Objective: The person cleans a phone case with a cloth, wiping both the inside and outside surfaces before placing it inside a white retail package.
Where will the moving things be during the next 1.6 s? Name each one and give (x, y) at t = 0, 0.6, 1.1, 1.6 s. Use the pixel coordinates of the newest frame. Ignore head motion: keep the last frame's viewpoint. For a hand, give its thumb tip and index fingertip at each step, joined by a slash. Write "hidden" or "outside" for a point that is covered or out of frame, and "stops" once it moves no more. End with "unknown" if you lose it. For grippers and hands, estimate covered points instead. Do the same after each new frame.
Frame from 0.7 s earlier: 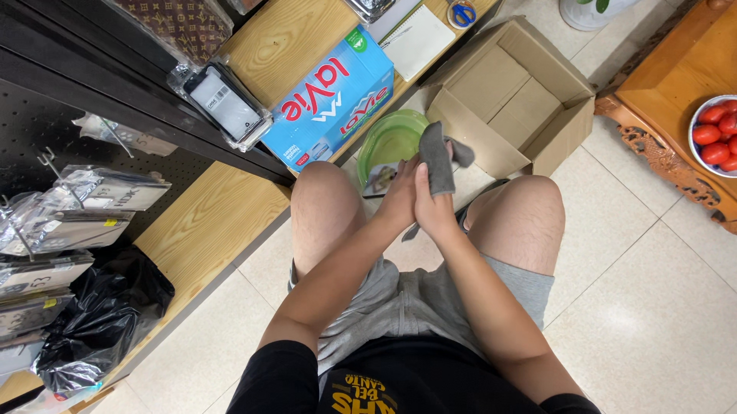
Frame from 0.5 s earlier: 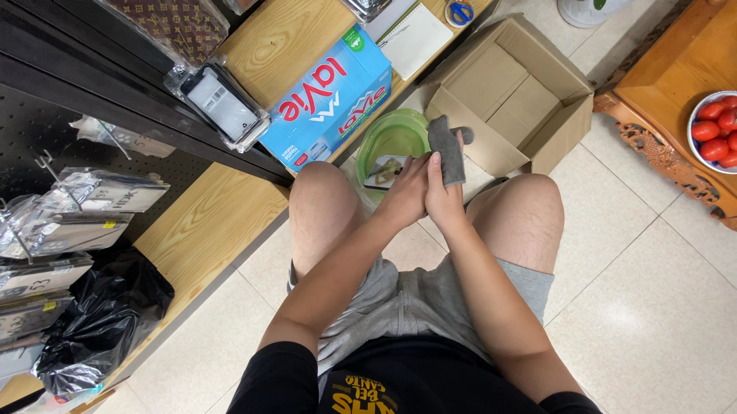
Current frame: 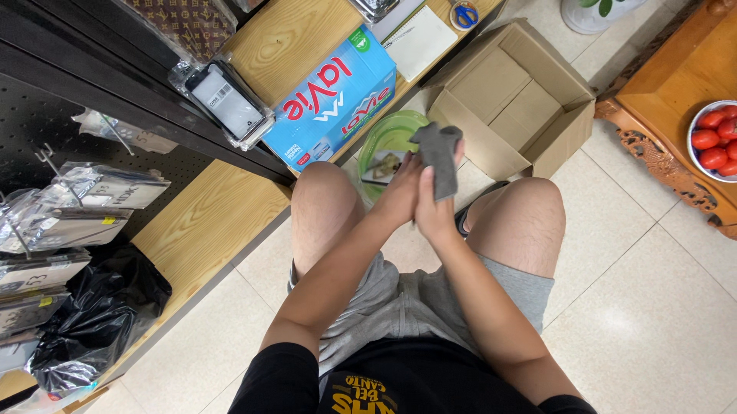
gray cleaning cloth: (439, 156) (443, 180) (434, 164) (436, 168)
phone case in white retail package: (389, 169) (416, 145) (403, 145) (385, 169)
left hand: (435, 186)/(444, 162) (425, 154)/(391, 108) (419, 169)/(404, 131) (435, 181)/(443, 141)
right hand: (426, 169)/(457, 140) (457, 163)/(447, 160) (445, 175)/(429, 166) (407, 176)/(422, 153)

